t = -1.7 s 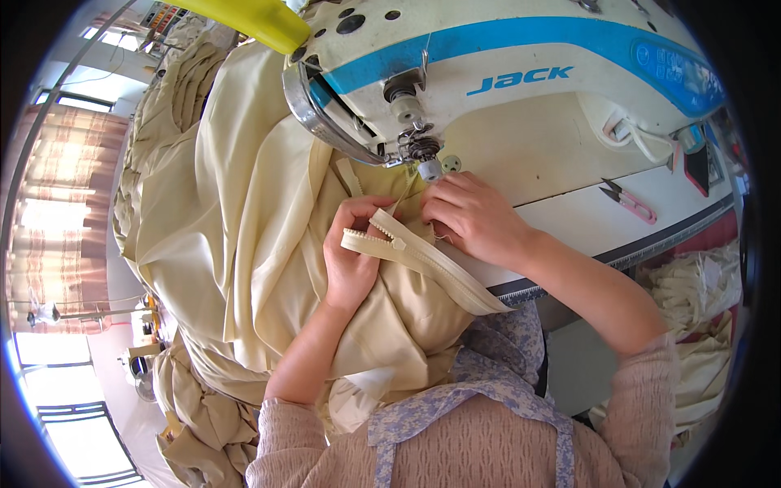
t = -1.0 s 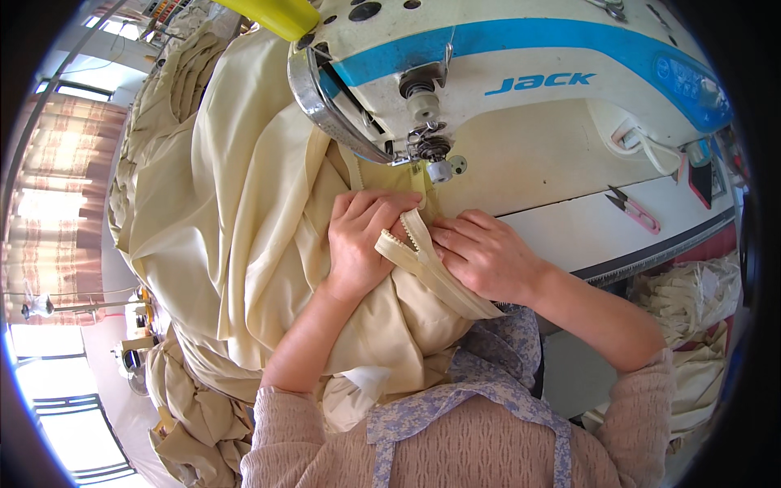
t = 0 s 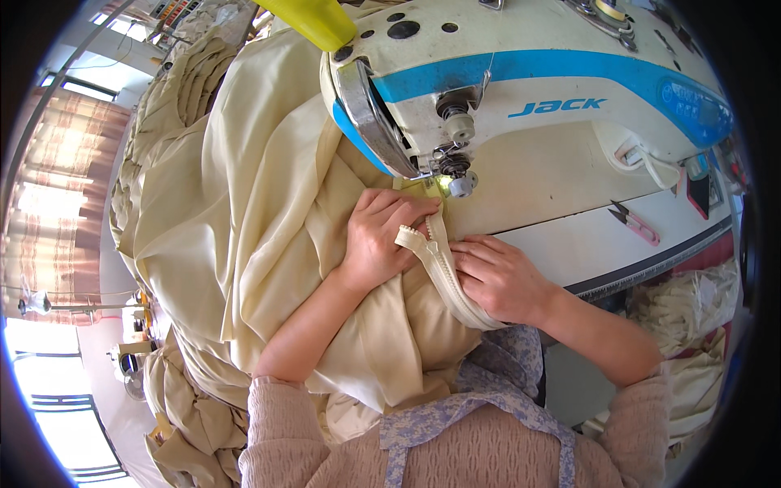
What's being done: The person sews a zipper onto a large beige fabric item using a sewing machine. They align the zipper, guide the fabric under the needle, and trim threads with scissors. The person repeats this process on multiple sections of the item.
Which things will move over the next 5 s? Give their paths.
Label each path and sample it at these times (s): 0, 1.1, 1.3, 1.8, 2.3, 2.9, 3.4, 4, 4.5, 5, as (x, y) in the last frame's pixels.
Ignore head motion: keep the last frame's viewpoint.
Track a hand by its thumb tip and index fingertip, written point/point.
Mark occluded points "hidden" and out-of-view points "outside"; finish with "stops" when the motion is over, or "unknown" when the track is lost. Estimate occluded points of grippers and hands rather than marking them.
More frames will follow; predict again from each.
large beige padded fabric item: (290, 226) (282, 277) (274, 252) (297, 226) (264, 249) (269, 248) (277, 243) (280, 233) (269, 237) (272, 248)
long beige zipper: (449, 281) (454, 332) (467, 315) (457, 306) (441, 309) (435, 309) (442, 294) (443, 290) (450, 276) (451, 232)
left hand: (420, 230)/(429, 205) (252, 250)/(232, 235) (152, 127)/(133, 105) (235, 188)/(209, 136) (344, 246)/(346, 220) (414, 254)/(428, 232) (430, 242)/(436, 225) (434, 246)/(440, 230) (431, 223)/(436, 206) (423, 223)/(420, 210)
right hand: (462, 287)/(454, 271) (445, 399)/(415, 396) (444, 386)/(425, 375) (436, 381)/(416, 369) (443, 361)/(424, 342) (460, 333)/(446, 315) (465, 323)/(460, 317) (466, 325)/(464, 322) (462, 296)/(460, 290) (453, 238)/(453, 210)

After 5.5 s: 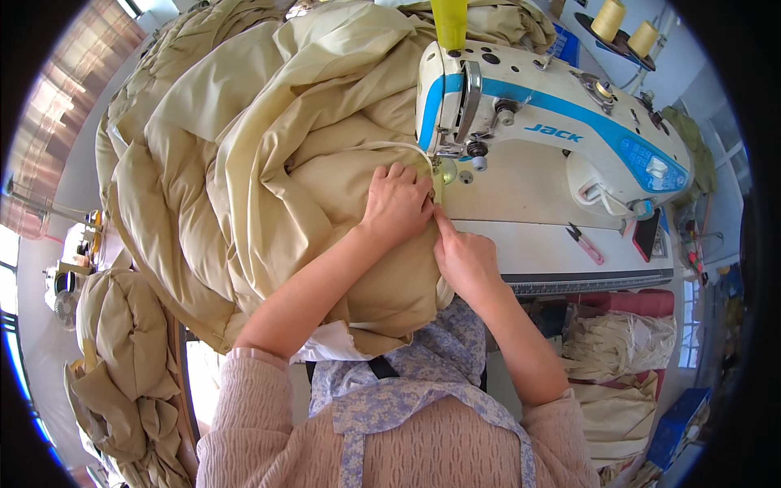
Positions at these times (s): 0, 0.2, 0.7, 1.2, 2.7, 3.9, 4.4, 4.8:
large beige padded fabric item: (281, 183) (283, 181) (285, 181) (283, 180) (315, 173) (305, 167) stops
long beige zipper: (438, 205) (439, 204) (437, 203) (433, 195) (399, 264) (416, 256) (400, 260) (424, 255)
left hand: (425, 199)/(420, 193) (426, 200)/(423, 192) (424, 175)/(420, 172) (411, 133)/(412, 123) (416, 236)/(433, 216) (420, 207)/(432, 194) (424, 208)/(432, 193) (424, 216)/(432, 205)
right hand: (439, 239)/(439, 208) (439, 244)/(438, 208) (437, 244)/(438, 210) (436, 241)/(440, 209) (434, 300)/(424, 286) (425, 283)/(428, 273) (427, 315)/(418, 298) (425, 307)/(410, 287)

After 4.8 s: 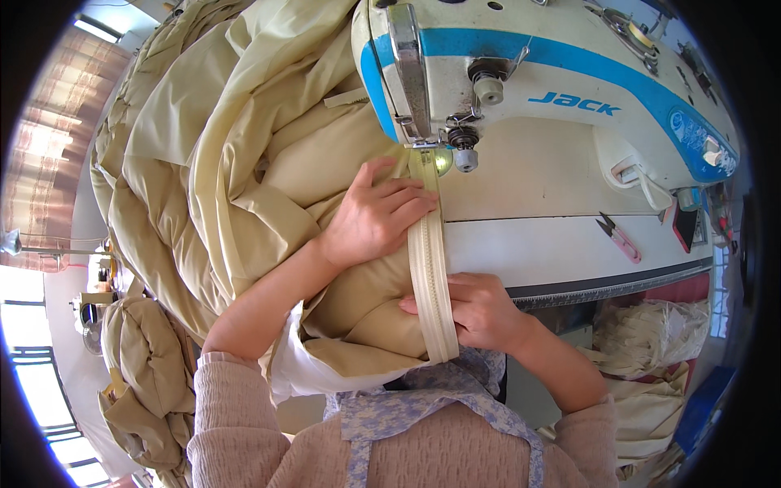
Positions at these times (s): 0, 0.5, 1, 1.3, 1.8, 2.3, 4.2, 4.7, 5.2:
large beige padded fabric item: (275, 183) (276, 220) (264, 198) (262, 145) (199, 215) (279, 209) (207, 271) stops
long beige zipper: (428, 256) (441, 256) (430, 252) (333, 301) (257, 333) (393, 425) stops
left hand: (420, 216)/(428, 202) (309, 158)/(305, 127) (221, 202)/(205, 182) (160, 80)/(151, 60) (346, 416)/(369, 410) (208, 302)/(206, 283) unknown
right hand: (424, 326)/(404, 307) (430, 357)/(405, 339) (413, 338)/(405, 330) (309, 332)/(308, 319) (262, 310)/(250, 280) (378, 383)/(369, 362) unknown

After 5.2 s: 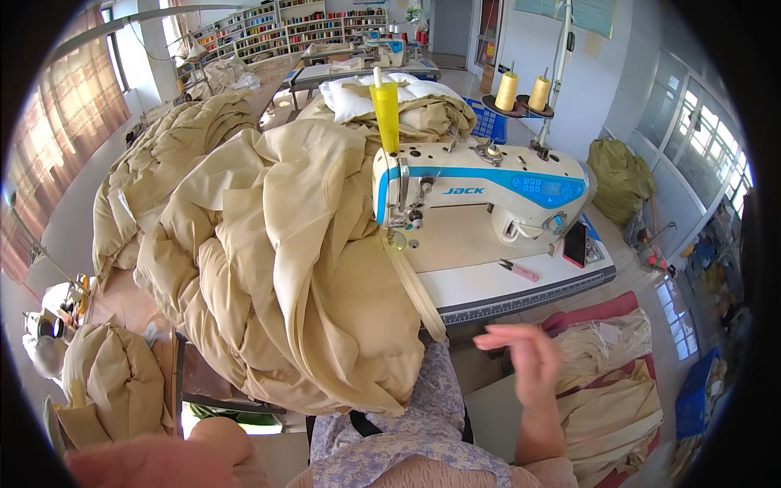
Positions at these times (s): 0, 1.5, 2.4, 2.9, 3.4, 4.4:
large beige padded fabric item: (287, 262) (309, 249) (313, 245) (309, 239) (304, 233) (309, 244)
long beige zipper: (412, 287) (391, 303) (403, 311) (406, 305) (397, 305) (397, 314)
right hand: (515, 339)/(492, 333) (410, 340)/(398, 325) (409, 350)/(394, 336) (406, 338)/(390, 326) (403, 345)/(380, 329) (401, 378)/(380, 364)

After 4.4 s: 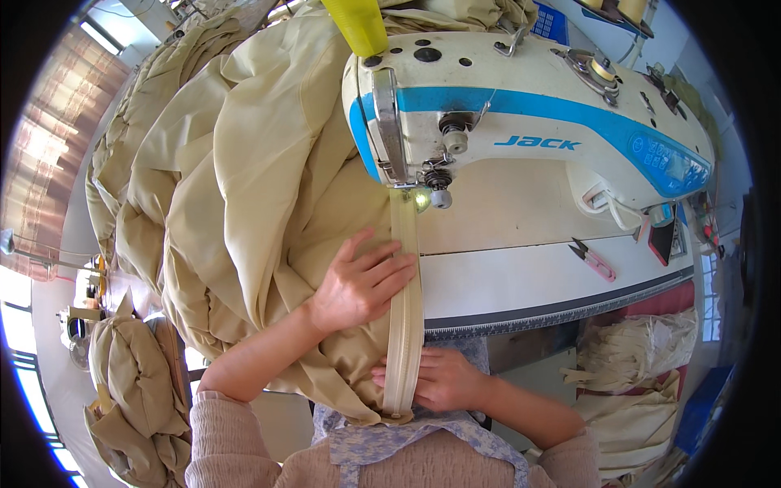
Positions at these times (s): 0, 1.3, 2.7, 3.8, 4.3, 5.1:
large beige padded fabric item: (269, 220) (269, 223) (260, 222) (263, 218) (254, 194) (269, 196)
long beige zipper: (405, 305) (395, 290) (384, 269) (423, 301) (416, 257) (406, 253)
left hand: (393, 284)/(409, 266) (262, 148)/(259, 136) (354, 254)/(383, 222) (392, 289)/(411, 268) (395, 238)/(403, 223) (382, 279)/(407, 270)
right hand: (403, 388)/(376, 376) (344, 411)/(333, 400) (414, 340)/(405, 326) (414, 358)/(405, 349) (406, 310)/(404, 301) (411, 354)/(400, 343)

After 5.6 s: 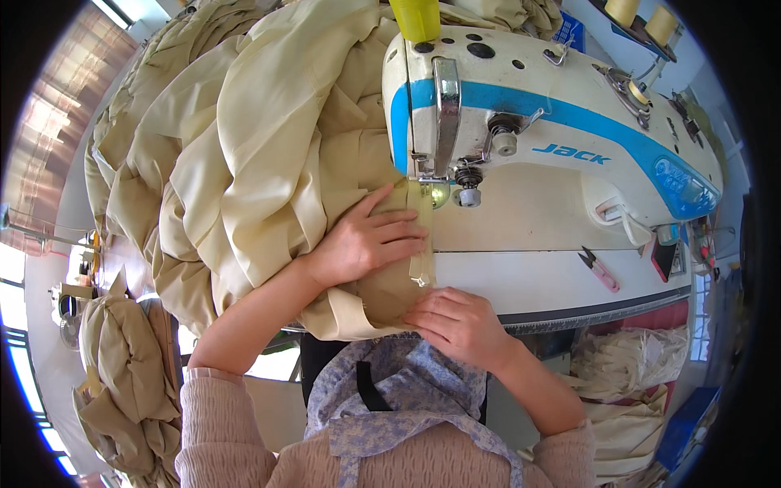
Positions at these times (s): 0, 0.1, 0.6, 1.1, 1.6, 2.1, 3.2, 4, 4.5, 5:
large beige padded fabric item: (269, 183) (269, 177) (266, 186) (271, 173) (275, 168) (277, 172) (272, 158) (257, 149) stops
long beige zipper: (421, 238) (418, 233) (420, 230) (419, 224) (417, 230) (418, 230) (419, 218) (427, 204) (429, 202) (430, 194)
left hand: (397, 255)/(418, 243) (397, 247)/(418, 234) (412, 278)/(425, 257) (411, 269)/(419, 250) (399, 275)/(412, 264) (407, 278)/(419, 265) (407, 241)/(417, 230) (407, 206)/(414, 198) (403, 201)/(413, 194) (407, 192)/(411, 186)
right hand: (417, 328)/(412, 318) (416, 324)/(411, 314) (422, 339)/(411, 329) (430, 268)/(438, 263) (420, 333)/(414, 324) (420, 333)/(415, 327) (426, 299)/(421, 293) (429, 261)/(423, 254) (428, 253)/(424, 247) (430, 245)/(424, 240)

